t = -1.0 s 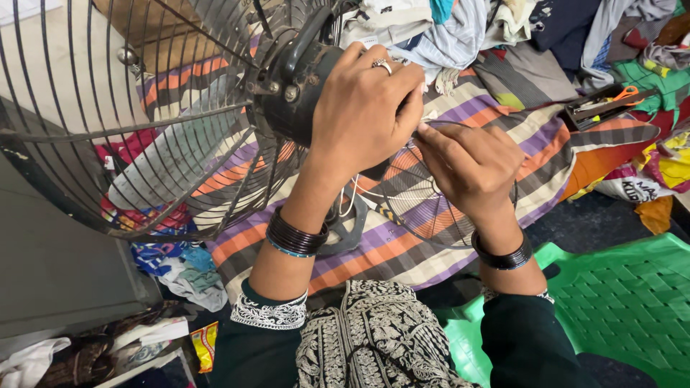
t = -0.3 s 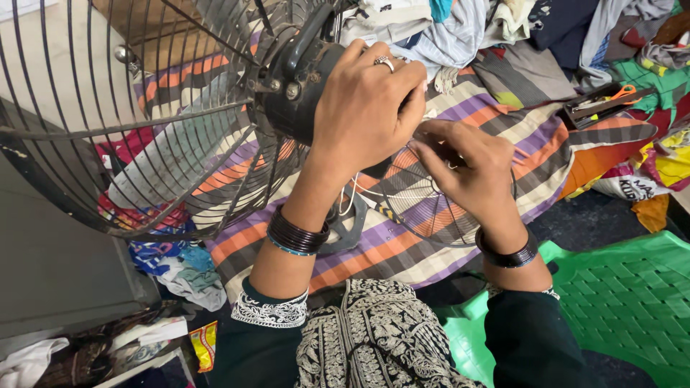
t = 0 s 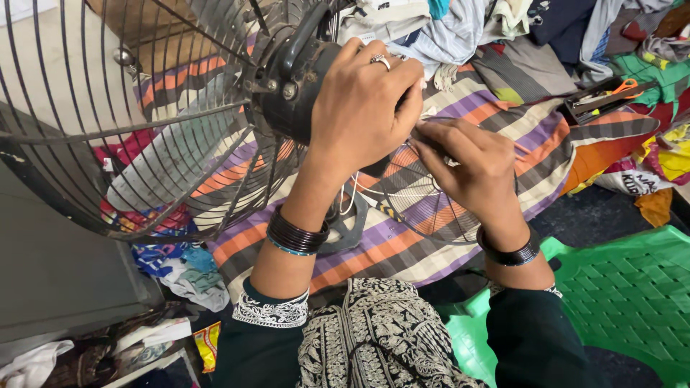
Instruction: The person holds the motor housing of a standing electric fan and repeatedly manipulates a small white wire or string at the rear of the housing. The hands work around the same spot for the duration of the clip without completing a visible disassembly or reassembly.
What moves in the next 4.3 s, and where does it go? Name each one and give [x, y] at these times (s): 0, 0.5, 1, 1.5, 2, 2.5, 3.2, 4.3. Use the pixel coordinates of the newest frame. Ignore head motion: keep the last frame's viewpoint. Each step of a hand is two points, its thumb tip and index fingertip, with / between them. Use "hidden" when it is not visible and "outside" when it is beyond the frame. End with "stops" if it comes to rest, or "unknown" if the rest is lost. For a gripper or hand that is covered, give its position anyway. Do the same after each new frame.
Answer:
small metal screw: hidden hidden hidden hidden [404, 126] [402, 106] hidden hidden
left hand: [419, 81]/[408, 84] [420, 79]/[412, 80] [418, 80]/[411, 81] [416, 79]/[409, 80] [414, 72]/[405, 70] [391, 91]/[394, 70] [370, 232]/[369, 221] [377, 256]/[392, 239]
right hand: [417, 143]/[424, 130] [421, 137]/[423, 131] [428, 133]/[421, 123] [433, 127]/[422, 117] [412, 123]/[410, 123] [409, 107]/[406, 108] [373, 207]/[358, 206] [334, 266]/[364, 212]

